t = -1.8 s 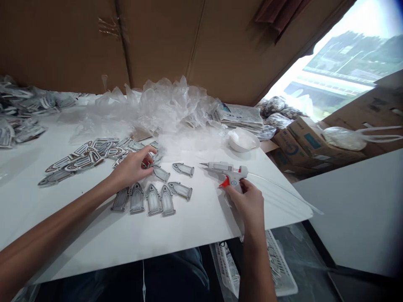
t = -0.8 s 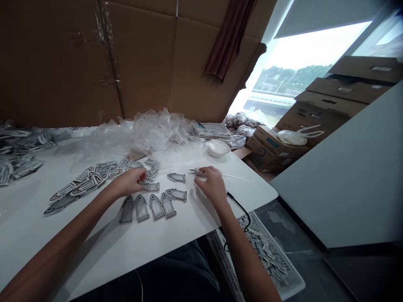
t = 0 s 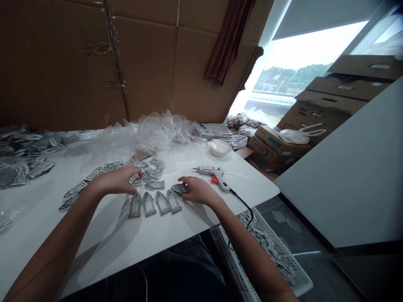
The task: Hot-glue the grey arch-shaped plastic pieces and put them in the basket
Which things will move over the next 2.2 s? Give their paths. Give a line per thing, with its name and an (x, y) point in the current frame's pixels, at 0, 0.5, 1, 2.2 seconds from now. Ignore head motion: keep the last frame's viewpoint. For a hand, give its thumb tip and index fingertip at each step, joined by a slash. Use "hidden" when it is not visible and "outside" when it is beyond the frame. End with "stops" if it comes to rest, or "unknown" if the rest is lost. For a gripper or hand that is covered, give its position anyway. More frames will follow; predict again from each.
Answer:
stack of grey arch-shaped pieces: (179, 189) (176, 192) (171, 196) (155, 182)
left hand: (136, 191)/(143, 179) (136, 193)/(143, 179) (140, 192)/(144, 181) (155, 203)/(148, 194)
right hand: (185, 194)/(178, 182) (179, 198)/(175, 183) (171, 206)/(172, 187) (160, 193)/(159, 179)

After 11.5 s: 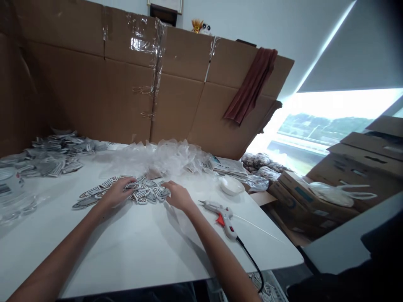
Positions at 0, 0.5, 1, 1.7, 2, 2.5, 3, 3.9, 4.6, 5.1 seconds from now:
grey arch-shaped piece: hidden hidden hidden (152, 203) (151, 213) (138, 220) stops
grey arch-shaped piece: hidden hidden (167, 196) (165, 213) (160, 214) (150, 216) stops
grey arch-shaped piece: hidden hidden hidden hidden hidden hidden (137, 200) (125, 220) stops
grey arch-shaped piece: hidden hidden hidden hidden hidden hidden (148, 198) (161, 214) (160, 217) (160, 217)
grey arch-shaped piece: hidden hidden hidden hidden hidden hidden hidden hidden (124, 196) (105, 224)
left hand: (132, 188)/(135, 181) (134, 200)/(146, 188) (143, 198)/(138, 195) (149, 200)/(144, 207) (147, 214)/(142, 218) (131, 205)/(142, 196) (137, 204)/(140, 198) (129, 196)/(133, 191) (131, 194)/(135, 190) (124, 200)/(118, 206)
right hand: (170, 197)/(162, 187) (165, 194)/(161, 188) (163, 199)/(167, 199) (158, 204)/(165, 205) (158, 204)/(160, 205) (155, 209)/(153, 204) (146, 203)/(154, 201) (161, 201)/(160, 205) (160, 197)/(156, 195) (145, 201)/(144, 198)

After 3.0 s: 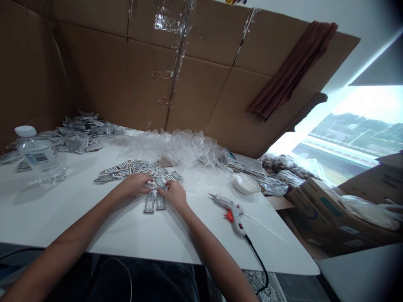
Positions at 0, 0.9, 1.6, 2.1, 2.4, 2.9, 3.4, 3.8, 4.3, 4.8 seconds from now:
grey arch-shaped piece: (150, 185) (138, 201) stops
grey arch-shaped piece: (161, 184) (173, 200) stops
grey arch-shaped piece: hidden hidden (138, 179) (121, 201) stops
grey arch-shaped piece: hidden hidden hidden hidden hidden (177, 184) (184, 201) stops
grey arch-shaped piece: hidden hidden hidden hidden hidden hidden hidden (171, 176) (179, 186) (168, 185)
left hand: (150, 188)/(153, 183) (143, 180)/(147, 176) (145, 178)/(149, 175) (138, 183)/(133, 187) (141, 178)/(142, 180) (137, 165)/(135, 168) (136, 169)/(137, 168) (136, 168)/(137, 167) (136, 170)/(139, 168) (139, 174)/(142, 171)
right hand: (158, 189)/(165, 188) (172, 189)/(171, 193) (171, 185)/(167, 183) (157, 187)/(156, 184) (155, 189)/(155, 183) (180, 169)/(177, 182) (176, 184)/(177, 186) (175, 182)/(175, 181) (183, 177)/(183, 180) (172, 182)/(169, 175)

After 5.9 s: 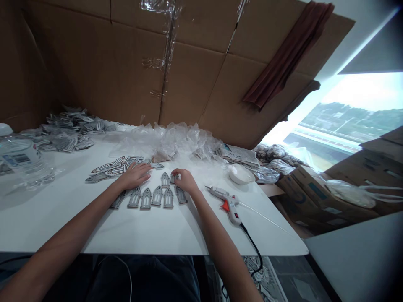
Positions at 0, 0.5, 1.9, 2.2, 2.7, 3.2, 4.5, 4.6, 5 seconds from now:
grey arch-shaped piece: hidden hidden hidden hidden hidden (129, 167) (131, 180) stops
left hand: (150, 176)/(153, 170) (148, 171)/(149, 166) (140, 181)/(149, 177) (140, 176)/(144, 168) (127, 167)/(133, 160) (130, 172)/(130, 161) (135, 169)/(136, 166) stops
right hand: (176, 181)/(171, 175) (176, 180)/(169, 176) (174, 179)/(169, 175) (173, 178)/(169, 175) (173, 178)/(169, 176) (173, 178)/(169, 176) (239, 170)/(245, 173) (239, 171)/(245, 172) (231, 170)/(237, 171)

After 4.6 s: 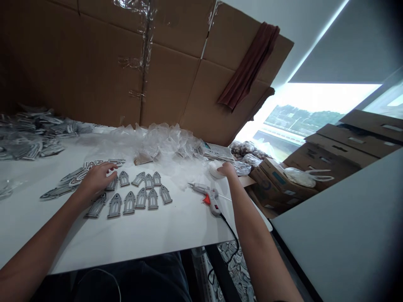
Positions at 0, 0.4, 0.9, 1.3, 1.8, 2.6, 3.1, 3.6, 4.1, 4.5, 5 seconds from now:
small translucent white sheets: hidden hidden hidden hidden (216, 168) (192, 155) (136, 178) (137, 179) (127, 182) (137, 186) (135, 184)
left hand: (116, 172)/(116, 169) (116, 172)/(117, 169) (116, 171)/(117, 169) (116, 172)/(117, 170) (116, 172)/(118, 170) (124, 171)/(124, 169) (139, 182)/(140, 170) (138, 181)/(137, 176) (135, 178)/(132, 174) (139, 183)/(135, 183) (138, 181)/(133, 180)
right hand: (217, 166)/(222, 167) (210, 165)/(216, 166) (216, 164)/(220, 165) (216, 162)/(221, 165) (218, 162)/(222, 164) (195, 151)/(196, 155) (138, 177)/(140, 184) (148, 170)/(148, 172) (160, 182)/(156, 180) (139, 182)/(141, 181) (149, 176)/(148, 173)

